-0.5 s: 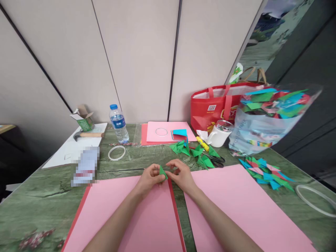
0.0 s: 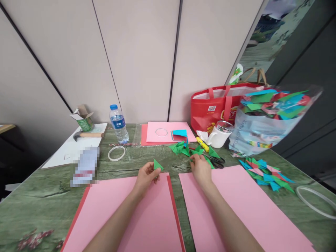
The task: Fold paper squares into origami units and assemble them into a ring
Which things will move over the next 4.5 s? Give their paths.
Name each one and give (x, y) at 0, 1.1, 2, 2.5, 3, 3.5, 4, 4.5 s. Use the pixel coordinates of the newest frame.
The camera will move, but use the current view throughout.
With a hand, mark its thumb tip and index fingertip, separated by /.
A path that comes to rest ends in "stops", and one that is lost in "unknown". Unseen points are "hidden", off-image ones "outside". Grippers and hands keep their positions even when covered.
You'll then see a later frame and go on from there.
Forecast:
green origami unit: (193, 160) (164, 172) (169, 171) (170, 169) (170, 166) (173, 167) stops
left hand: (162, 169)/(160, 170) (161, 170)/(160, 167) (163, 172)/(162, 170) (163, 173)/(162, 170) (159, 169)/(160, 161) stops
right hand: (192, 162)/(190, 159) (169, 172)/(168, 168) (167, 172)/(166, 170) (167, 171)/(168, 170) (171, 168)/(172, 161) (170, 170)/(172, 164) stops

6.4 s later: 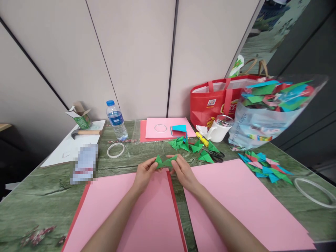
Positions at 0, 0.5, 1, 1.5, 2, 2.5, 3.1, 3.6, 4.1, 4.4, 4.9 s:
green origami ring assembly: (159, 162) (159, 162) (160, 163) (161, 165) (162, 166) (162, 165) (155, 165) (153, 164) (156, 168) stops
green origami unit: (170, 163) (169, 163) (170, 163) (169, 164) (170, 165) (168, 163) (159, 159) (156, 158) (160, 162) stops
green origami unit: (206, 157) (206, 157) (206, 157) (206, 157) (206, 157) (206, 157) (206, 157) (204, 154) (174, 156) (172, 160) (174, 160)
left hand: (159, 164)/(161, 158) (161, 166)/(163, 159) (163, 169)/(164, 171) (163, 171)/(163, 174) (163, 172)/(164, 175) (165, 169)/(163, 170) (160, 164)/(159, 165) (159, 164)/(155, 163) (160, 164)/(164, 168) stops
right hand: (172, 162)/(168, 164) (170, 164)/(176, 168) (169, 166)/(176, 170) (168, 166)/(175, 170) (168, 168)/(174, 172) (169, 168)/(171, 169) (184, 156)/(180, 153) (200, 158)/(195, 153) (175, 159)/(176, 151) (171, 162)/(173, 158) (170, 164)/(174, 159)

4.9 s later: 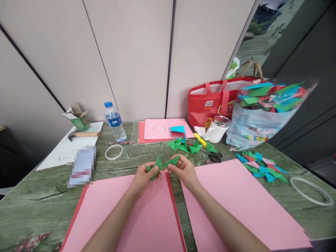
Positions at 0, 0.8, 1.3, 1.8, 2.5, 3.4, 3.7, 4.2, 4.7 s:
left hand: (159, 166)/(163, 168) (159, 167)/(164, 169) (159, 166)/(164, 169) (159, 166)/(164, 167) (155, 162)/(162, 162) (154, 160)/(161, 163) (155, 160)/(162, 168) (156, 161)/(162, 173) (157, 163)/(162, 175)
right hand: (169, 166)/(173, 160) (169, 165)/(173, 161) (168, 166)/(171, 161) (169, 167)/(171, 163) (167, 167)/(170, 163) (168, 165)/(173, 170) stops

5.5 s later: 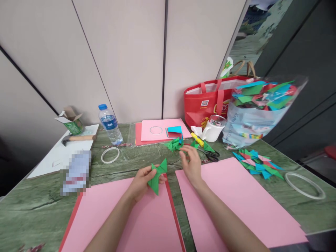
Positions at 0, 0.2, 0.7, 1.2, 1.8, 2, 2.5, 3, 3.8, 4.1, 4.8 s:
green origami unit: (163, 166) (161, 164) (157, 162) (160, 165) hidden hidden hidden hidden hidden hidden hidden
green origami unit: (190, 149) (189, 149) (178, 154) (175, 158) (177, 166) (176, 167) (176, 167) (176, 167) (169, 164) (172, 164) (173, 164)
left hand: (158, 170)/(162, 167) (156, 169)/(159, 160) (155, 167)/(156, 164) (158, 168)/(157, 167) (163, 175)/(164, 169) (162, 174)/(165, 169) (161, 173)/(164, 171) (163, 177)/(165, 175) (155, 168)/(159, 163) (155, 169)/(160, 165) (155, 169)/(160, 168)
right hand: (182, 154)/(180, 151) (188, 155)/(184, 150) (178, 159)/(180, 150) (174, 159)/(170, 155) (167, 168)/(168, 165) (167, 167)/(167, 166) (167, 167)/(167, 169) (167, 168)/(168, 171) (170, 165)/(170, 160) (169, 167)/(172, 163) (169, 168)/(171, 163)

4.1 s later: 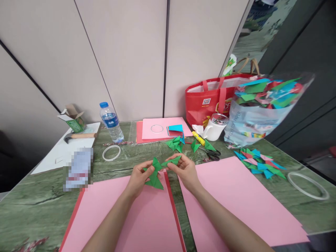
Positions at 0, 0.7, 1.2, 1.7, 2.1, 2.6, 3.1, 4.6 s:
left hand: (156, 166)/(160, 162) (156, 167)/(161, 165) (156, 166)/(162, 165) (157, 166)/(162, 165) (157, 166)/(163, 165) (158, 167)/(163, 165) (159, 167)/(164, 169) (161, 171)/(162, 173)
right hand: (169, 164)/(172, 160) (169, 165)/(172, 161) (169, 165)/(172, 160) (169, 164)/(172, 160) (168, 165)/(172, 160) (168, 167)/(172, 155) (167, 169)/(167, 168) (167, 168)/(169, 161)

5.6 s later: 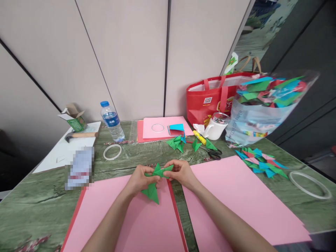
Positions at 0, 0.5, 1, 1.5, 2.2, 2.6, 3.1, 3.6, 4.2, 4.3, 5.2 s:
green origami ring assembly: (153, 183) (157, 187) (158, 189) (157, 182) (155, 175) (156, 177) (156, 177) (156, 175) (157, 178) (157, 179) (157, 175)
green origami unit: (167, 169) (170, 171) (164, 170) (161, 165) (156, 158) (159, 160) stops
green origami unit: (179, 147) (179, 147) (179, 147) (179, 146) (163, 163) (166, 165) (173, 160) stops
left hand: (163, 177)/(161, 180) (166, 180)/(164, 183) (167, 179)/(170, 178) (161, 167)/(163, 167) (155, 163)/(158, 157) (158, 164)/(160, 160) (156, 165)/(161, 160) (156, 165)/(161, 160) (156, 166)/(161, 160) (157, 166)/(161, 160) (160, 167)/(161, 163)
right hand: (164, 173)/(165, 168) (166, 179)/(165, 173) (163, 173)/(163, 167) (182, 155)/(179, 148) (168, 168)/(169, 162) (168, 165)/(168, 159) (171, 161)/(175, 152) (171, 162)/(175, 159) (171, 161)/(174, 158) (171, 161)/(173, 158) (169, 163)/(173, 162)

